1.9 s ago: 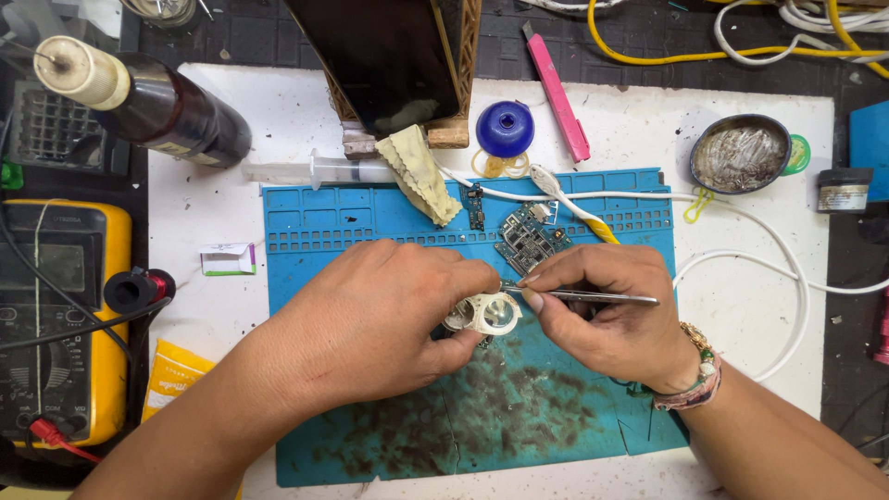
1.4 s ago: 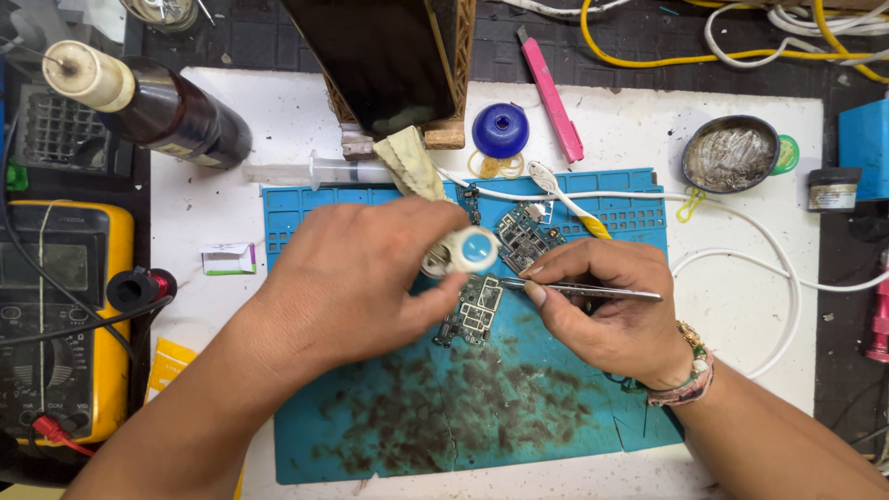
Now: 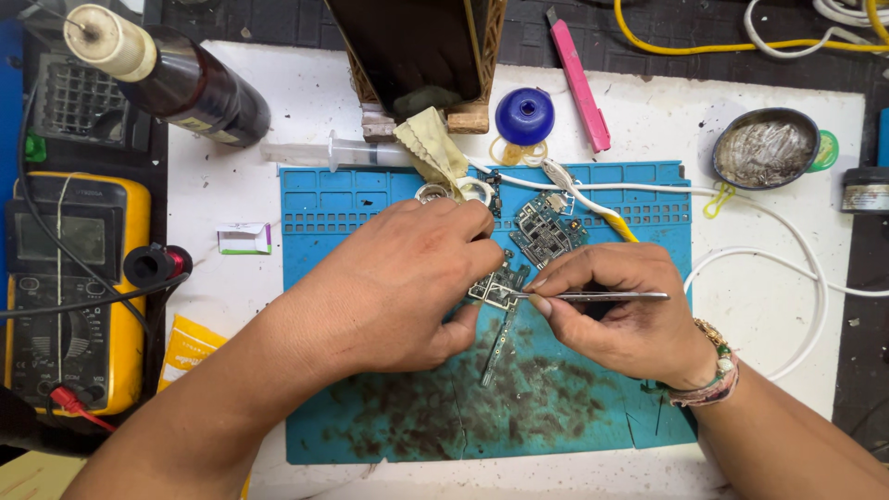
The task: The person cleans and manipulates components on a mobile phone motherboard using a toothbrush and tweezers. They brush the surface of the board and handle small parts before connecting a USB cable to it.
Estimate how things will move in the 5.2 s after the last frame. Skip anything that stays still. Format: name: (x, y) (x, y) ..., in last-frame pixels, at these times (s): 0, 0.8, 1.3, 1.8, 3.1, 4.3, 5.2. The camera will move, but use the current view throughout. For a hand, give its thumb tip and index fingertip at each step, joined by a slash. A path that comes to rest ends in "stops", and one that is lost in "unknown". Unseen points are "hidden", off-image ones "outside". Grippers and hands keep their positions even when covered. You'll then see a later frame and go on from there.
metal tweezers: (589, 296) (587, 298) (584, 297) (706, 272) (662, 130) stops
white and yellow toothbrush: (608, 214) (608, 214) (608, 214) (608, 214) (583, 300) (594, 296) (589, 294)
right hand: (550, 308)/(544, 292) (548, 310)/(543, 293) (546, 307)/(541, 292) (656, 242)/(630, 271) (587, 310)/(577, 298) (584, 302)/(594, 291) (574, 301)/(596, 287)

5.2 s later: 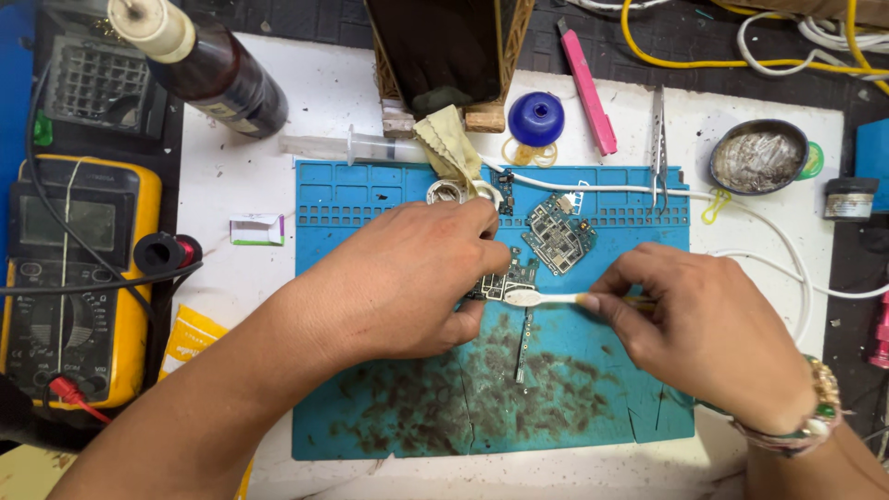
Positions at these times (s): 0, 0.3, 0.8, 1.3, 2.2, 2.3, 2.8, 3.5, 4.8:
white and yellow toothbrush: (592, 299) (585, 301) (594, 300) (579, 301) (590, 308) (591, 307) (556, 299) (552, 291) (567, 283)
left hand: (471, 312)/(476, 279) (474, 310)/(479, 278) (474, 316)/(482, 277) (472, 314)/(488, 274) (470, 317)/(481, 270) (470, 322)/(483, 275) (471, 315)/(489, 273) (465, 312)/(481, 275) (467, 296)/(480, 260)
right hand: (576, 306)/(597, 293) (582, 305)/(600, 295) (582, 306)/(601, 298) (578, 308)/(591, 295) (602, 320)/(610, 308) (597, 323)/(605, 312) (559, 300)/(572, 291) (556, 301)/(579, 289) (553, 288)/(573, 279)

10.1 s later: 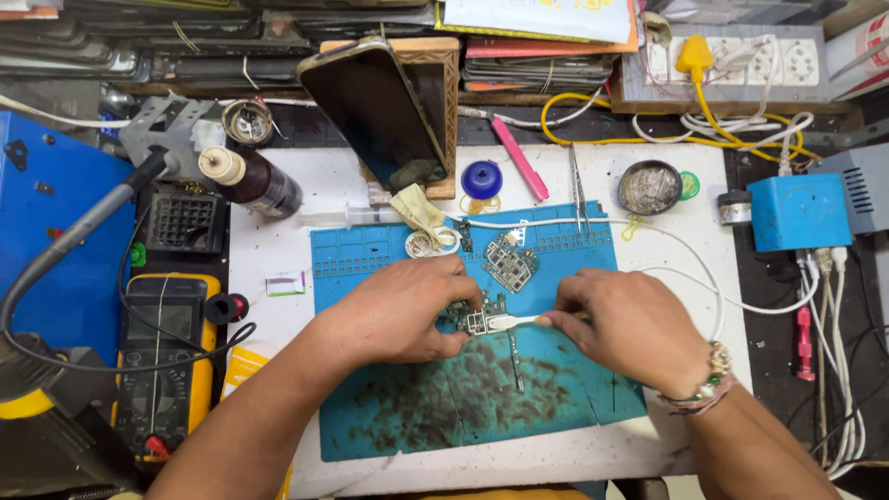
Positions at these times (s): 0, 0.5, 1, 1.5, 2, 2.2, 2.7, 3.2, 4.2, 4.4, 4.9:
metal tweezers: (579, 192) (579, 192) (579, 192) (579, 192) (579, 192) (579, 192) (579, 192) (579, 192) (597, 251) (581, 321) (564, 312)
white and yellow toothbrush: (547, 318) (540, 321) (555, 325) (607, 235) (588, 244) (568, 306) (544, 323) (544, 330) (627, 273) stops
right hand: (536, 326)/(554, 315) (538, 328)/(554, 316) (544, 329)/(560, 316) (602, 234)/(622, 231) (577, 252)/(601, 241) (562, 306)/(576, 289) (531, 334)/(553, 315) (535, 340)/(557, 319) (588, 267)/(587, 260) (549, 331)/(544, 319) (534, 319)/(534, 308)

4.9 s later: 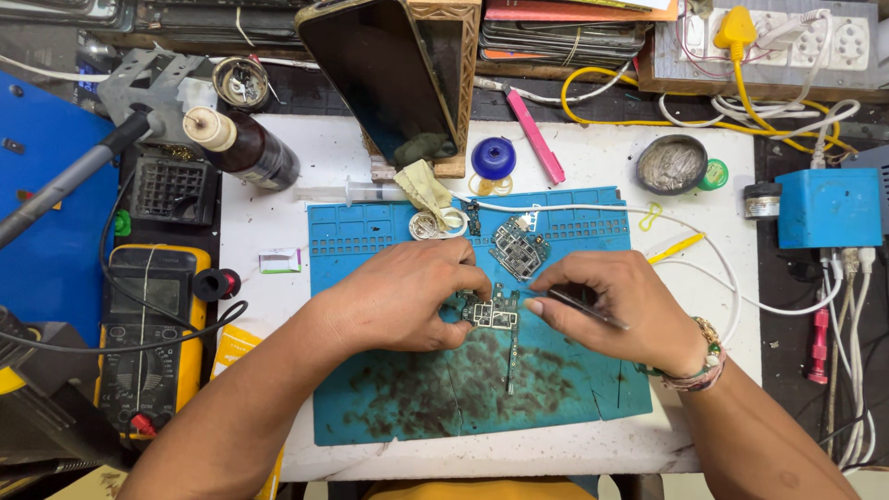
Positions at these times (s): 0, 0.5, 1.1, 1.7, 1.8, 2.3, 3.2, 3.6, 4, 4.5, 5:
metal tweezers: (576, 303) (574, 301) (562, 294) stops
right hand: (542, 307)/(542, 295) (542, 312)/(538, 303) (542, 313)/(534, 307) stops

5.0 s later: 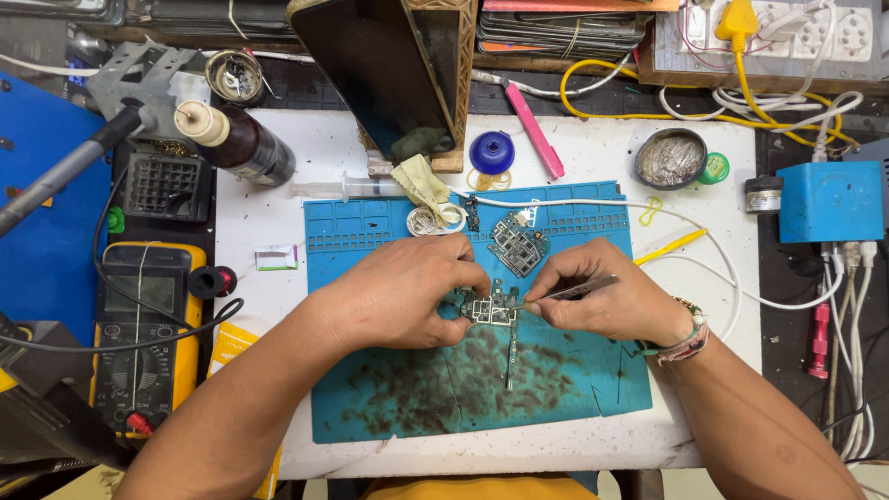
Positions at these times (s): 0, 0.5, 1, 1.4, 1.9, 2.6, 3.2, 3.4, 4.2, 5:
left hand: (457, 331)/(478, 295) (459, 331)/(478, 297) (457, 331)/(477, 297) (459, 331)/(477, 298) (458, 331)/(478, 297) (459, 332)/(479, 297) (454, 193)/(430, 135) (439, 114)/(330, 5) (440, 107)/(321, 7) (488, 334)/(472, 291)
right hand: (539, 313)/(531, 307) (538, 311)/(530, 307) (539, 311)/(531, 307) (536, 311)/(529, 307) (533, 315)/(522, 308) (531, 316)/(520, 309) (533, 312)/(531, 305) (532, 312)/(530, 304) (528, 311)/(524, 302) (531, 292)/(531, 283)

